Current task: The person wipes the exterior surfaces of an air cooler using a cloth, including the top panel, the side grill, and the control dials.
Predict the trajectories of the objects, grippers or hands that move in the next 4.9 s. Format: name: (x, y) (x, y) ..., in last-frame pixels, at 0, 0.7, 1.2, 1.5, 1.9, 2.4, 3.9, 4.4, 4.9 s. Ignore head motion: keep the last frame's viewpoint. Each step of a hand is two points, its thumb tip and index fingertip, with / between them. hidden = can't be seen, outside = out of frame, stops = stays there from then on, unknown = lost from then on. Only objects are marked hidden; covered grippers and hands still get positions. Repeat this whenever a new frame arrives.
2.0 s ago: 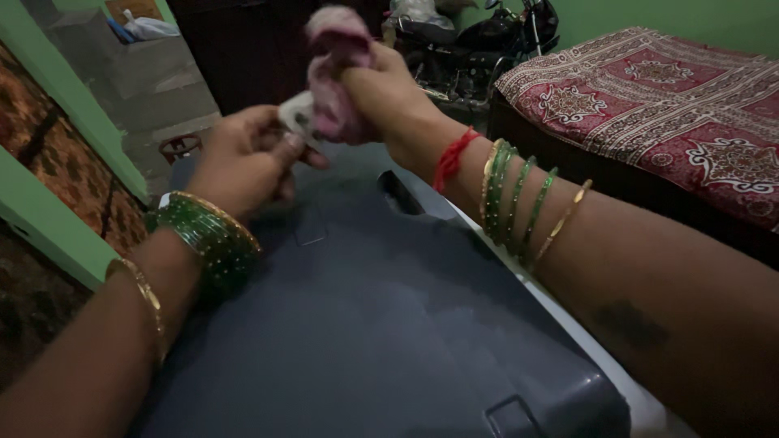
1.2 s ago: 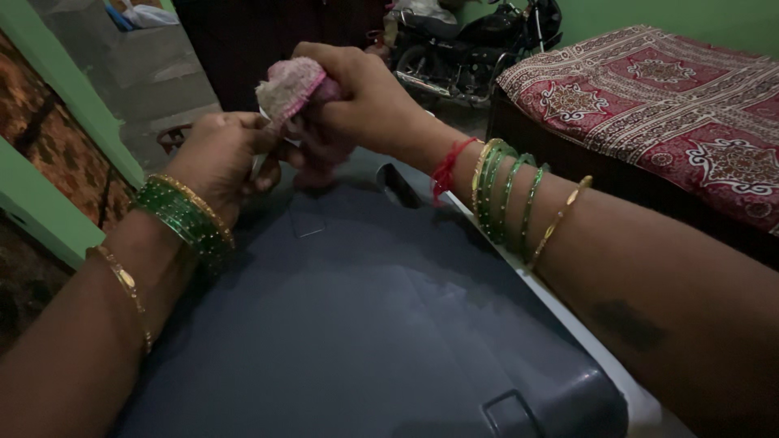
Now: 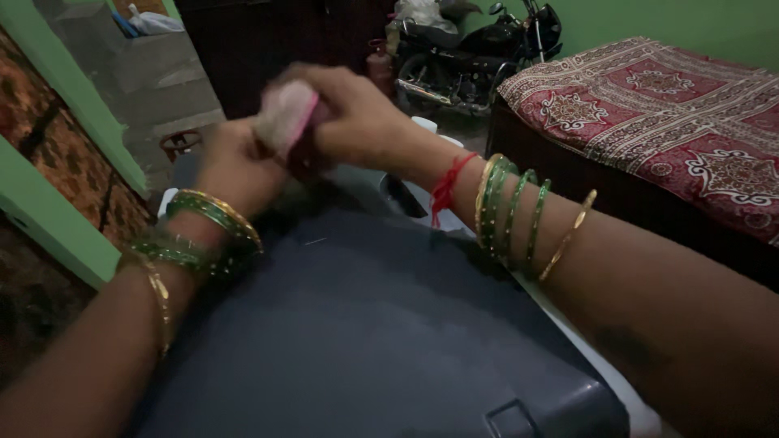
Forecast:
pink cloth: (292, 122) (291, 125) (303, 114) (303, 106) (318, 96) (259, 120) (238, 127) (272, 133) (281, 136)
white power cord with plug: hidden hidden (271, 146) (275, 143) (283, 138) (239, 69) (279, 104) (353, 108) (319, 95)
left hand: (291, 155)/(295, 143) (300, 166)/(299, 147) (291, 152)/(287, 134) (290, 149)/(281, 134) (294, 150)/(292, 142) (266, 88)/(274, 88) (261, 78)/(249, 77) (300, 142)/(278, 106) (294, 152)/(287, 104)
right hand: (305, 117)/(283, 88) (314, 135)/(279, 99) (293, 122)/(274, 94) (302, 104)/(288, 92) (319, 95)/(303, 65) (249, 70)/(245, 19) (278, 84)/(253, 56) (423, 28)/(411, 22) (346, 40)/(332, 44)

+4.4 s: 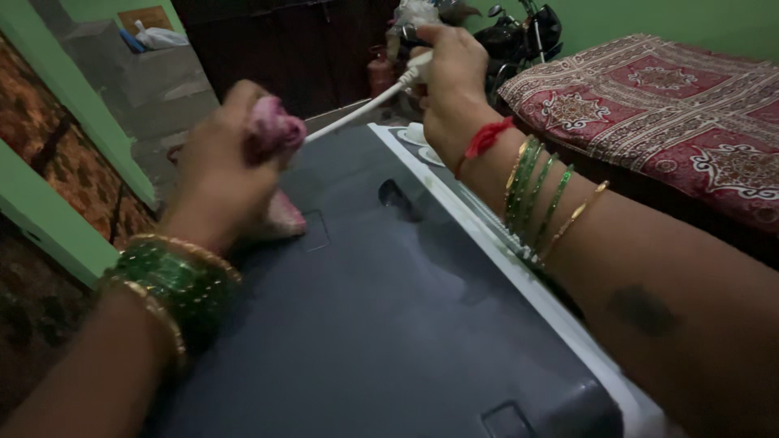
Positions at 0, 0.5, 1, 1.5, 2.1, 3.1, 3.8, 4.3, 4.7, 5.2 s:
pink cloth: (273, 144) (283, 147) (282, 146) (292, 156) (304, 154) (274, 176) (281, 166) (259, 158) (261, 139) (246, 141)
white power cord with plug: (353, 116) (319, 104) (301, 106) (360, 91) (373, 110) hidden hidden (339, 124) (409, 132) (321, 83)
left hand: (301, 151)/(278, 117) (295, 162)/(287, 115) (302, 165)/(292, 113) (294, 177)/(296, 128) (295, 182)/(304, 126) (283, 191)/(284, 141) (290, 183)/(288, 134) (288, 169)/(262, 142) (260, 158)/(259, 111) (259, 151)/(250, 112)
right hand: (422, 34)/(409, 29) (345, 49)/(331, 53) (300, 70)/(287, 83) (461, 39)/(442, 37) (485, 37)/(470, 40) (310, 139)/(290, 82) (289, 84)/(285, 81) (404, 51)/(393, 49) (299, 154)/(272, 131) (384, 89)/(377, 78)

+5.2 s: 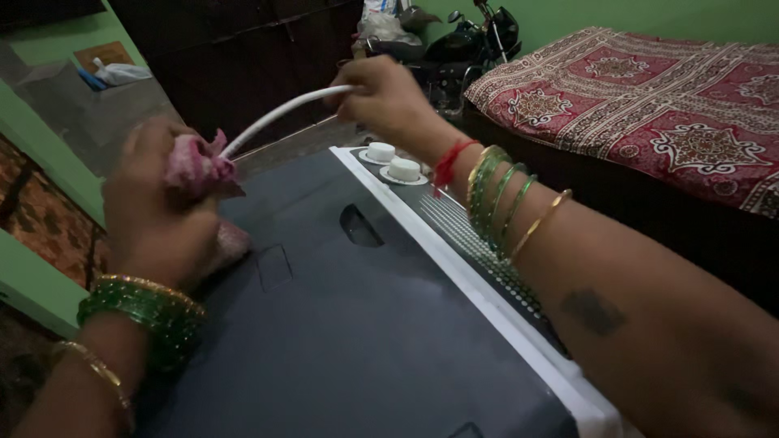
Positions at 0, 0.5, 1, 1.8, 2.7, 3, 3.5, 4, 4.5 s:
pink cloth: (202, 180) (217, 182) (233, 174) (84, 330) (306, 188) (311, 216) (349, 149) (428, 122) (293, 195)
white power cord with plug: (278, 112) (251, 148) (255, 150) (173, 214) (290, 218) (265, 241) (284, 222) (302, 203) (269, 241)
left hand: (219, 188)/(204, 150) (229, 186)/(212, 148) (250, 184)/(221, 143) (113, 296)/(80, 285) (269, 228)/(283, 202) (228, 259)/(247, 228) (325, 155)/(334, 128) (229, 230)/(235, 240) (275, 187)/(297, 174)
right hand: (345, 111)/(338, 100) (267, 135)/(261, 136) (264, 148)/(260, 148) (217, 165)/(218, 158) (310, 191)/(272, 152) (304, 204)/(267, 168) (318, 132)/(284, 88) (423, 129)/(411, 78) (275, 221)/(254, 158)

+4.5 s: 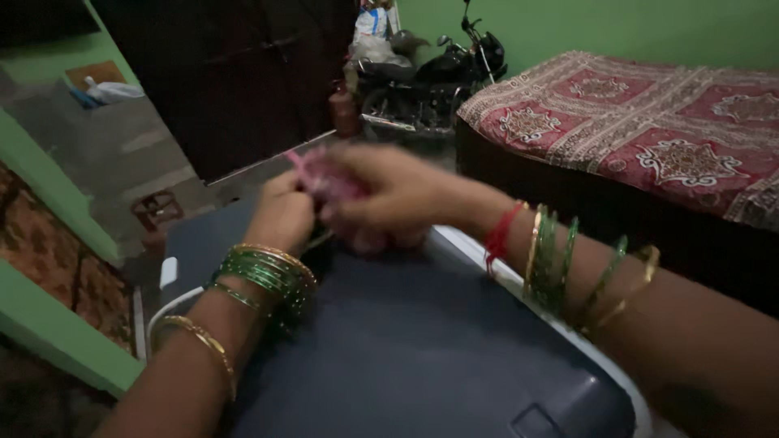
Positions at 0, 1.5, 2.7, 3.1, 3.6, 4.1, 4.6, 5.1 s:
pink cloth: (347, 197) (301, 265) (329, 263) (331, 264) (333, 242) (283, 336) (445, 246) (274, 401)
left hand: (318, 191)/(339, 180) (262, 182)/(298, 210) (260, 192)/(269, 224) (267, 209)/(278, 221) (289, 286)/(276, 238) (231, 198)/(292, 213) (265, 228)/(298, 244) (195, 199)/(298, 235)
right hand: (332, 220)/(311, 164) (295, 265)/(287, 253) (313, 247)/(299, 240) (302, 249)/(296, 232) (325, 235)/(306, 210) outside/(200, 398) (417, 279)/(407, 250) outside

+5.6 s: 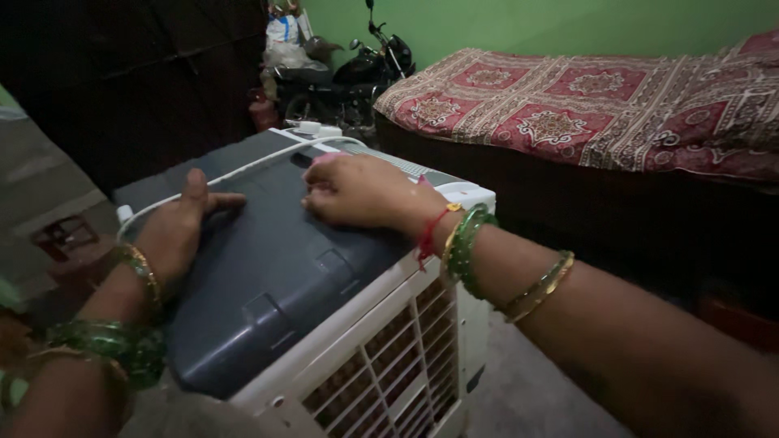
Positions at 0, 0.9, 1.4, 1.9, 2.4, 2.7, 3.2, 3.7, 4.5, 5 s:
pink cloth: (341, 168) (184, 113) (207, 180) (213, 173) (215, 184) (216, 190) (198, 178) (120, 194) (242, 169) (244, 179)
left hand: (196, 166)/(242, 199) (216, 140)/(216, 81) (219, 196)/(216, 170) (219, 175)/(216, 170) (222, 195)/(219, 175) (214, 208)/(214, 178) (230, 186)/(226, 156) (140, 203)/(126, 184) (228, 189)/(207, 196) (233, 201)/(224, 207)
right hand: (308, 203)/(312, 184) (206, 101)/(191, 122) (247, 184)/(241, 184) (244, 171)/(235, 167) (254, 178)/(243, 172) (239, 179)/(248, 168) (253, 199)/(234, 160) (243, 198)/(229, 134) (254, 181)/(251, 156) (241, 186)/(239, 173)

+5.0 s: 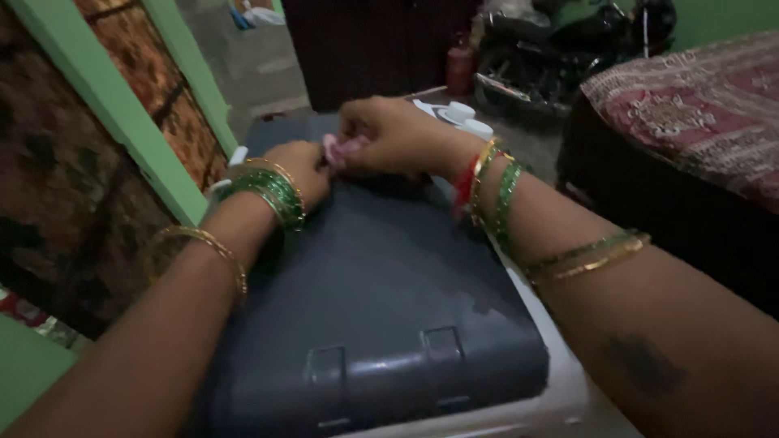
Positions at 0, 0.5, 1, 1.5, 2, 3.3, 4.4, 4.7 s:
pink cloth: (346, 151) (348, 134) (326, 127) (314, 130) (316, 167) hidden (327, 204) (330, 190)
left hand: (335, 166)/(331, 166) (327, 173)/(323, 152) (339, 171)/(302, 102) (324, 160)/(298, 117) (262, 123)/(248, 143) (240, 109)/(229, 118) (292, 176)/(272, 147) (246, 231)/(252, 195)
right hand: (334, 160)/(348, 141) (331, 141)/(347, 130) (323, 151)/(309, 133) (312, 134)/(298, 121) (326, 184)/(287, 167) (246, 165)/(238, 168) (342, 216)/(302, 207) (338, 200)/(308, 187)

